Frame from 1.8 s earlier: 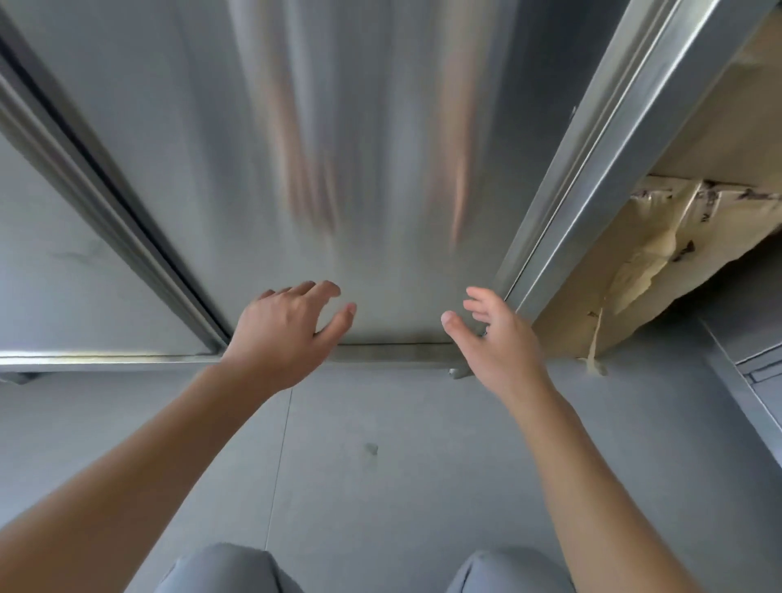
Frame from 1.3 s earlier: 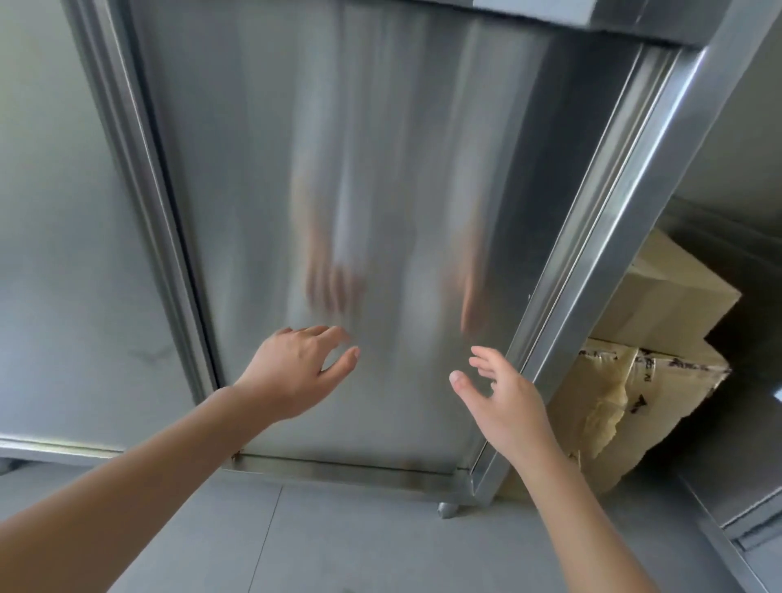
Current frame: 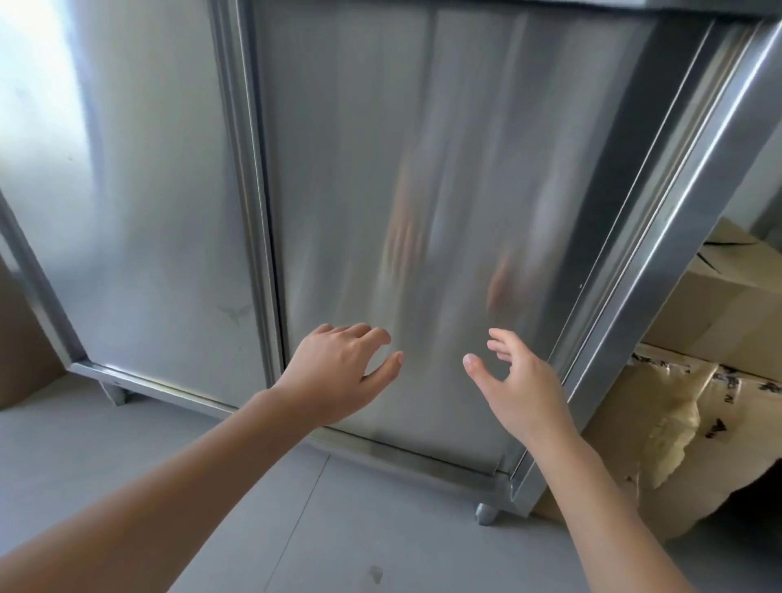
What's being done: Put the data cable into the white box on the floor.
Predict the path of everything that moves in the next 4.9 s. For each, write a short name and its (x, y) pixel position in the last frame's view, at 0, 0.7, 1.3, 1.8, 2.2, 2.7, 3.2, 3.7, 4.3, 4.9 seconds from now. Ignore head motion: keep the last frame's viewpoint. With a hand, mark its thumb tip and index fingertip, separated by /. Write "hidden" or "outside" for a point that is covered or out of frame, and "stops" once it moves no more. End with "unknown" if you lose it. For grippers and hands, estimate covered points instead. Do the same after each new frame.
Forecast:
short stainless steel sliding door: (434, 257) (421, 254) (352, 244) (316, 217) (297, 213) (286, 223) (286, 223) (286, 223) (286, 223) (303, 219)
left hand: (399, 352)/(384, 344) (439, 319)/(424, 318) (377, 321)/(374, 320) (278, 316)/(277, 317) (259, 318)/(258, 322) (287, 304)/(287, 307) (324, 311)/(318, 308) (323, 313)/(317, 309) (255, 293)/(253, 300) (270, 290)/(269, 297)
right hand: (469, 353)/(490, 327) (532, 330)/(572, 313) (439, 326)/(477, 295) (306, 301)/(338, 265) (281, 292)/(308, 262) (341, 287)/(361, 262) (379, 301)/(397, 278) (375, 307)/(392, 282) (284, 285)/(300, 260) (306, 288)/(335, 252)

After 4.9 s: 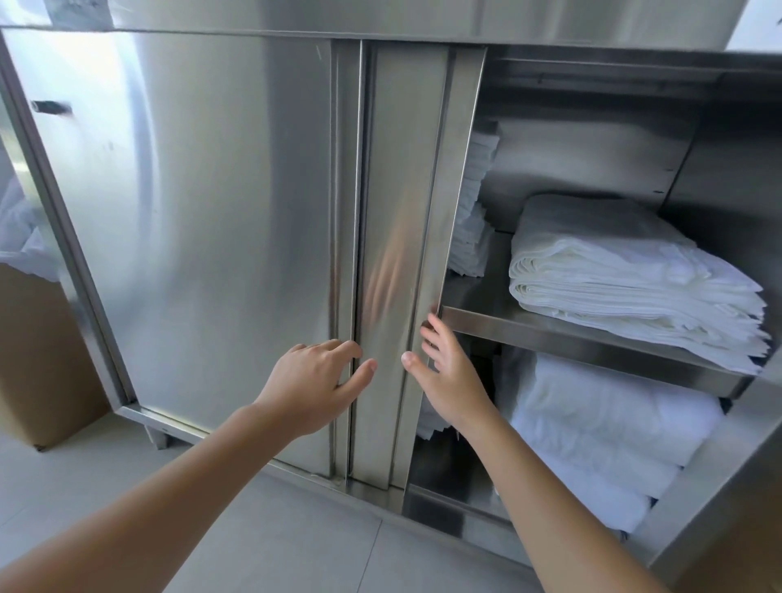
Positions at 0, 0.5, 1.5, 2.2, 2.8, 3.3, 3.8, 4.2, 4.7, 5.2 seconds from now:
short stainless steel sliding door: (397, 275) (432, 295) (508, 298) (520, 353) stops
left hand: (372, 360)/(360, 362) (460, 388)/(445, 382) (557, 359)/(527, 361) unknown
right hand: (403, 353)/(429, 310) (529, 380)/(547, 345) (667, 385)/(700, 362) unknown

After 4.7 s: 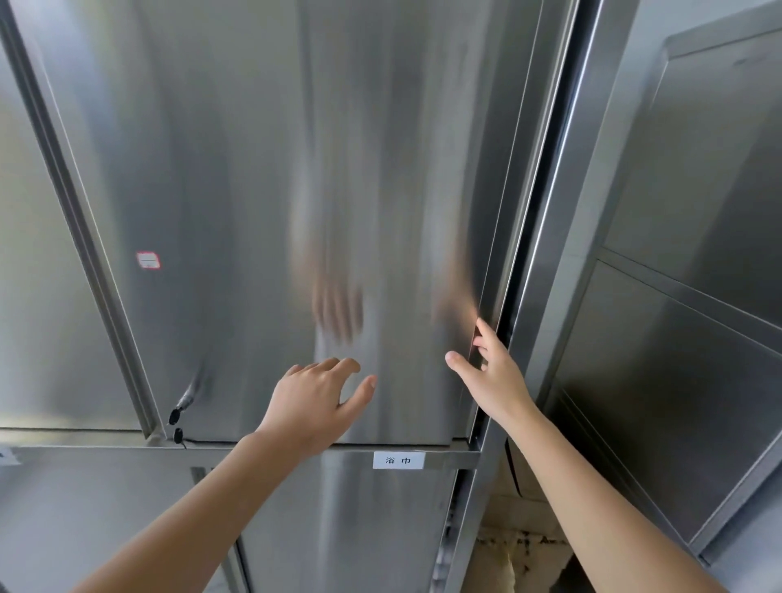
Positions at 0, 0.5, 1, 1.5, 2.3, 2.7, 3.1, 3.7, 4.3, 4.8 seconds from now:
tall steel sliding door with keys and small sticker: (305, 196) (344, 196) (344, 196) hidden hidden hidden hidden hidden hidden hidden
left hand: (369, 377)/(357, 371) (468, 384)/(454, 381) outside unknown
right hand: (448, 352)/(479, 316) (564, 393)/(588, 366) outside unknown

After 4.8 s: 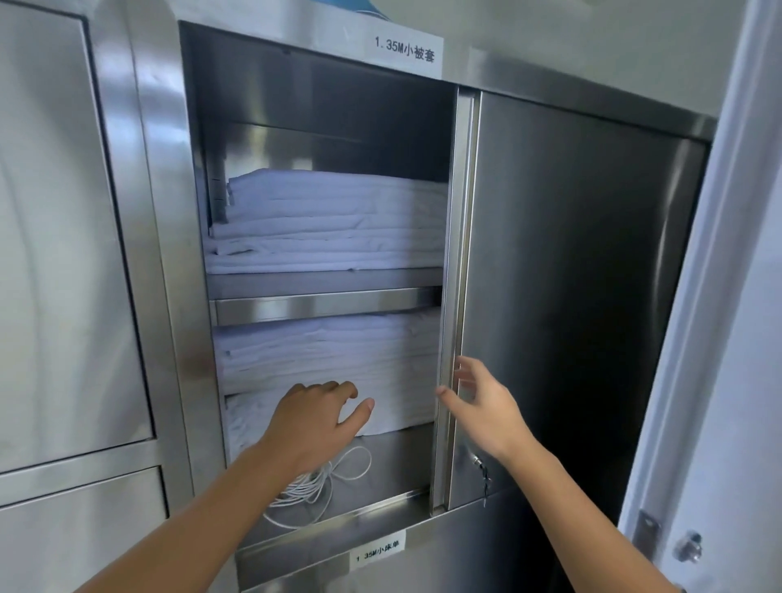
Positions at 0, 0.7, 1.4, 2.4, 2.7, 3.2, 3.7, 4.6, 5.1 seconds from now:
coiled white data cable: (305, 483) (305, 483) (305, 483) (305, 483) (305, 483) (291, 481) (297, 494) (321, 487) (333, 482)
left hand: (369, 400)/(357, 395) (241, 472)/(227, 474) (304, 527)/(286, 526) (313, 501)/(291, 514) (306, 492)/(285, 508) (301, 509)/(282, 531) (300, 514)/(282, 533) (309, 493)/(290, 512) (316, 482)/(297, 499)
right hand: (440, 386)/(458, 358) (304, 438)/(314, 406) (337, 521)/(340, 485) (325, 493)/(317, 472) (303, 482)/(299, 450) (294, 516)/(283, 467) (315, 552)/(288, 481) (323, 498)/(327, 474) (339, 490)/(336, 463)

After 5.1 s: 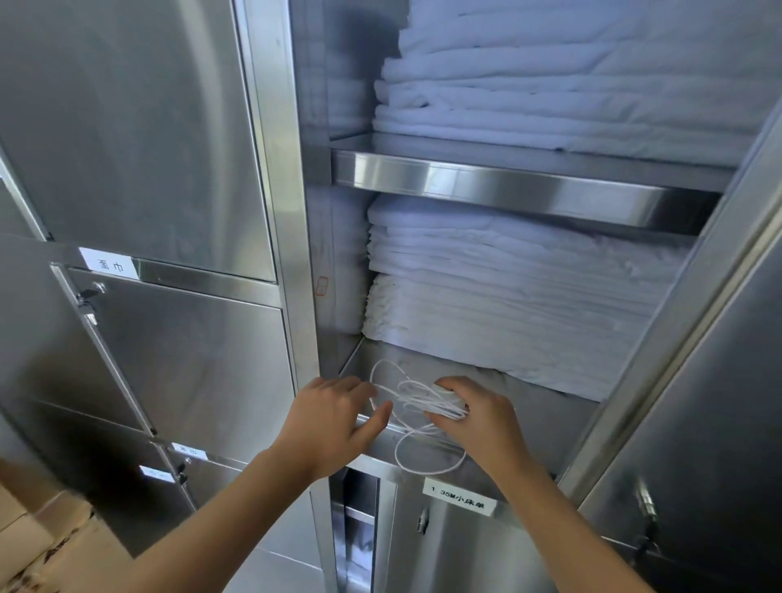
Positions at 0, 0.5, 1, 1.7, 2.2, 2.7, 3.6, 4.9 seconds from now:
coiled white data cable: (425, 406) (414, 433) (411, 538) outside hidden hidden hidden hidden
left hand: (388, 399)/(376, 402) (338, 414)/(334, 415) (339, 501)/(342, 475) outside unknown
right hand: (430, 417)/(437, 389) (415, 444)/(429, 415) (408, 555)/(427, 509) outside unknown

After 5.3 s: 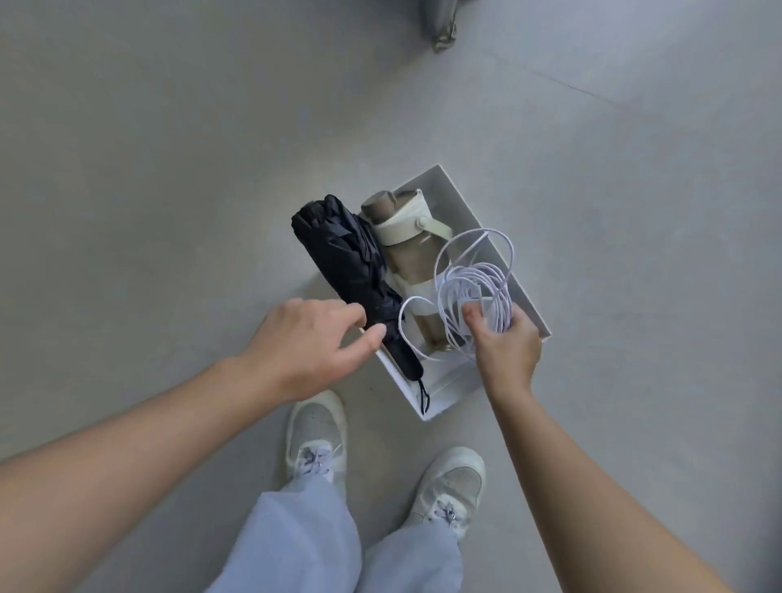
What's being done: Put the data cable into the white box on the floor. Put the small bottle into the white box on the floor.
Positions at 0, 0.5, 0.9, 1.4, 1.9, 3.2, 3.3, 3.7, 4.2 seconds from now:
coiled white data cable: (473, 297) (510, 306) (510, 306) hidden hidden hidden hidden hidden hidden
left hand: (379, 327)/(359, 329) (430, 299)/(385, 303) unknown
right hand: (468, 306)/(479, 325) (527, 294)/(546, 267) unknown

